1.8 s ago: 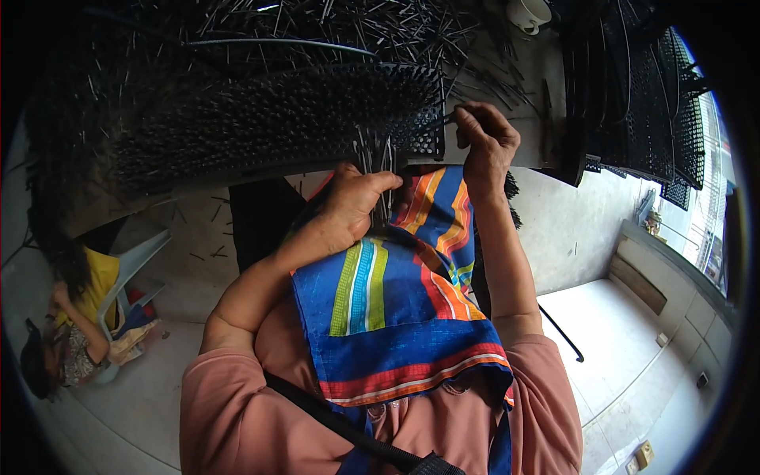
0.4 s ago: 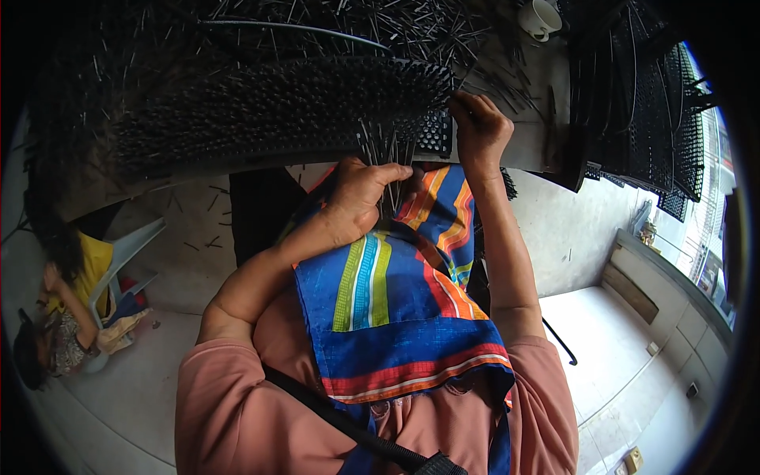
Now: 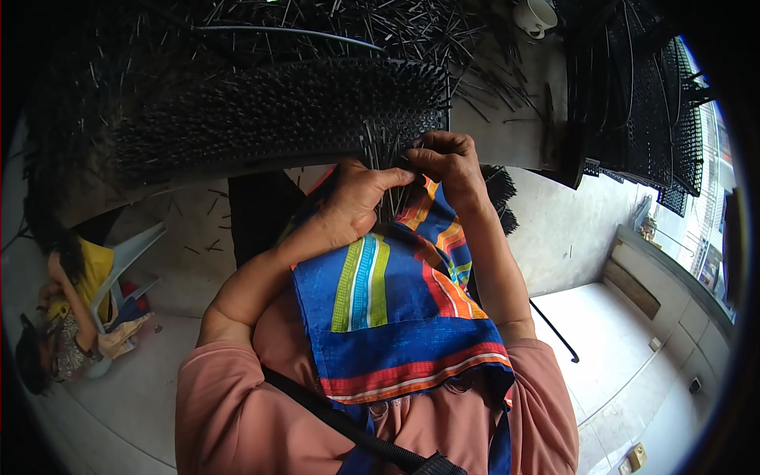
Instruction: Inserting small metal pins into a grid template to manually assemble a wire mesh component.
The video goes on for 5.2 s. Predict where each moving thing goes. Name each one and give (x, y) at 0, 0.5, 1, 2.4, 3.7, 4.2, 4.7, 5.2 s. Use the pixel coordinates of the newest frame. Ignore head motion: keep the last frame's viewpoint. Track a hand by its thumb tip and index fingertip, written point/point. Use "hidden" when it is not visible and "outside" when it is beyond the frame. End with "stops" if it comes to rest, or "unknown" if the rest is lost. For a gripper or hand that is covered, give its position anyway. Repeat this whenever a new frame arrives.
bundle of thin dark metal pins: (387, 158) (370, 154) (367, 157) (372, 137) (386, 163) stops
left hand: (412, 175)/(413, 155) (389, 169)/(394, 162) (393, 170)/(395, 162) (402, 156)/(399, 139) (402, 180)/(405, 172) (408, 183)/(409, 180) (399, 172)/(402, 169) (405, 175)/(406, 168)
right hand: (412, 154)/(412, 154) (441, 101)/(446, 99) (434, 103)/(439, 98) (425, 118)/(414, 109) (449, 112)/(454, 105) (437, 113)/(441, 105) (436, 108)/(436, 97) (435, 109)/(436, 100)

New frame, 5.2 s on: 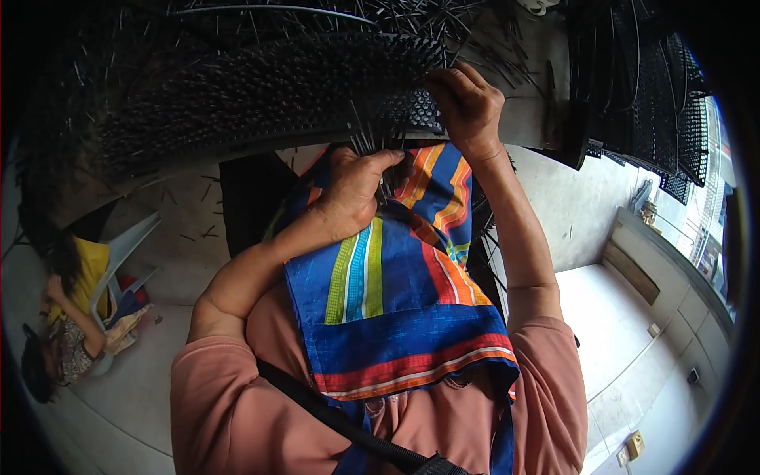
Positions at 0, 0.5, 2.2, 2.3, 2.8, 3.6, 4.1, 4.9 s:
bundle of thin dark metal pins: (378, 140) (379, 137) (380, 143) (380, 141) (379, 140) (360, 144) stops
left hand: (401, 154)/(402, 146) (401, 151)/(401, 142) (402, 157)/(406, 156) (399, 155)/(406, 156) (403, 152)/(410, 149) (388, 147)/(387, 134) (384, 150)/(388, 148) (386, 157)/(384, 144)
right hand: (432, 84)/(433, 75) (425, 83)/(422, 72) (450, 91)/(451, 82) (450, 86)/(452, 77) (442, 96)/(447, 89) (435, 110)/(434, 109) (416, 84)/(420, 78) (392, 87)/(390, 78)

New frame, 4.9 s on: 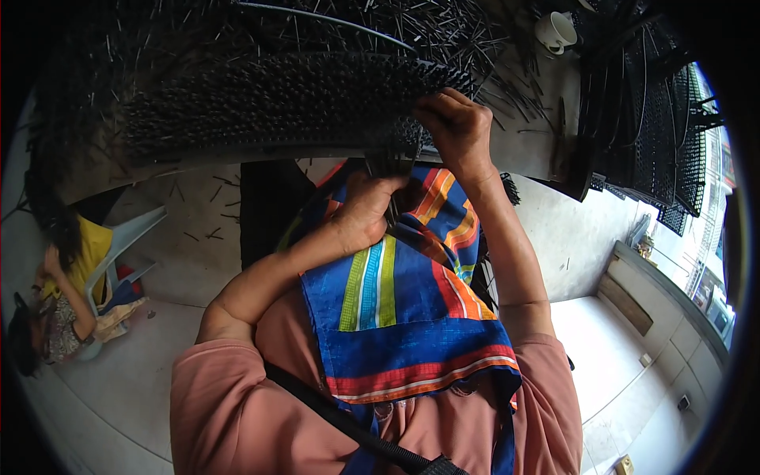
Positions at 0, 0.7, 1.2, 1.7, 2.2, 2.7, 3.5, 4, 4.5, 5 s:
left hand: (409, 176)/(408, 164) (408, 178)/(411, 173) (419, 177)/(419, 163) (423, 175)/(423, 159) (407, 171)/(409, 165) (410, 177)/(415, 168) (413, 174)/(411, 162) (420, 176)/(420, 157) (421, 177)/(425, 165) (414, 176)/(414, 166)
right hand: (423, 111)/(423, 103) (428, 108)/(428, 96) (425, 152)/(426, 159) (422, 161)/(423, 162) (467, 123)/(468, 120) (452, 112)/(457, 103) (438, 113)/(440, 104) (424, 160)/(424, 152) (446, 143)/(446, 143) (457, 120)/(460, 115)

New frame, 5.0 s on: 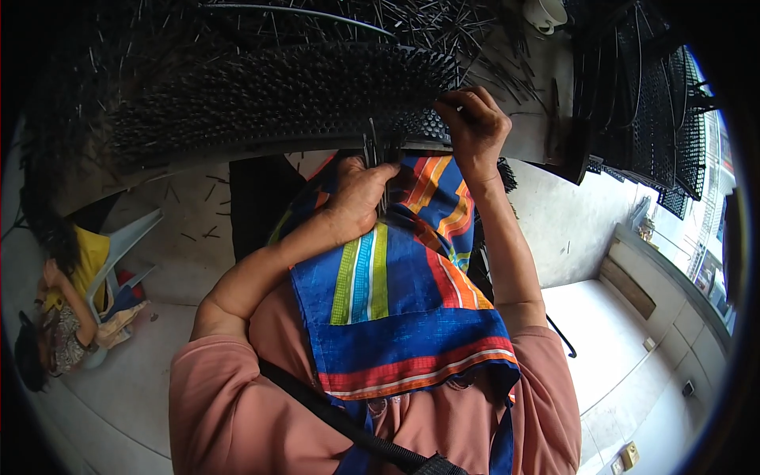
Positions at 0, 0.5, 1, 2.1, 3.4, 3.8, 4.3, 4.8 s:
left hand: (401, 165)/(401, 155) (406, 163)/(407, 149) (401, 167)/(405, 158) (404, 166)/(406, 155) (386, 161)/(389, 152) (395, 160)/(397, 146) (389, 163)/(394, 155) (393, 168)/(397, 155)
right hand: (443, 106)/(446, 100) (427, 125)/(431, 125) (477, 103)/(481, 100) (455, 123)/(459, 116) (405, 107)/(404, 99) (396, 146)/(401, 145) (444, 97)/(450, 93) (420, 107)/(423, 101)

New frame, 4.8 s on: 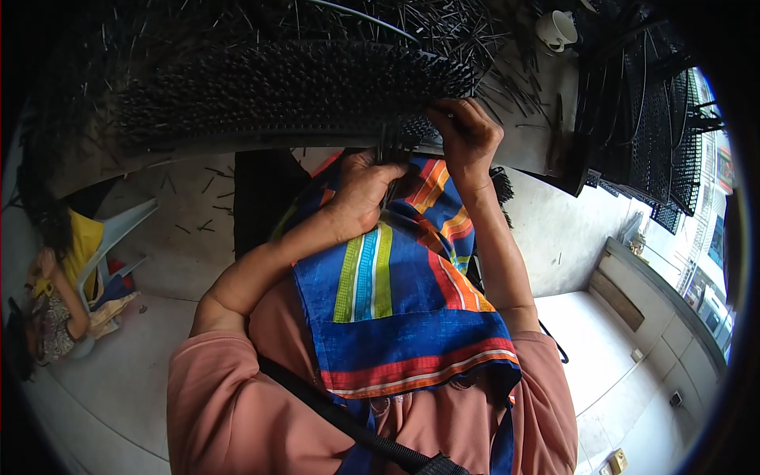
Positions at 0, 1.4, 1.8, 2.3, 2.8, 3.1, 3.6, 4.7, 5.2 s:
bundle of thin dark metal pins: (393, 153) (391, 149) (395, 147) (394, 150) (394, 150) (392, 153) (397, 150) (414, 159) (414, 159)
left hand: (405, 170)/(410, 157) (405, 164)/(409, 152) (414, 160)/(420, 148) (407, 158)/(412, 153) (405, 160)/(411, 154) (402, 163)/(410, 157) (408, 155)/(414, 150) (426, 177)/(435, 160) (428, 179)/(436, 169)
right hand: (437, 113)/(441, 107) (434, 122)/(442, 115) (432, 146)/(432, 143) (473, 113)/(474, 107) (465, 114)/(468, 107) (457, 118)/(461, 110) (451, 115)/(450, 107) (444, 140)/(446, 137) (436, 160)/(437, 162)

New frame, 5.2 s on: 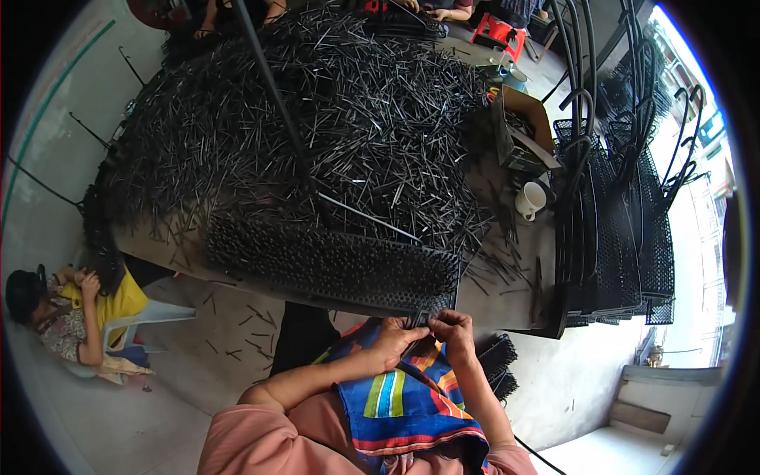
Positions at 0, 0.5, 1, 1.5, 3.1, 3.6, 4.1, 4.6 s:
bundle of thin dark metal pins: (416, 322) (406, 310) (405, 321) (403, 322) (401, 327) (388, 328) stops
left hand: (426, 336)/(431, 328) (410, 320)/(417, 315) (410, 326)/(416, 323) (411, 326)/(416, 322) (404, 331)/(414, 328) (391, 334)/(398, 334) (391, 330)/(396, 323) (391, 333)/(396, 326)
right hand: (431, 321)/(432, 323) (478, 296)/(479, 296) (462, 291)/(463, 287) (452, 290)/(454, 285) (410, 321)/(412, 324) (421, 285)/(427, 281) stops

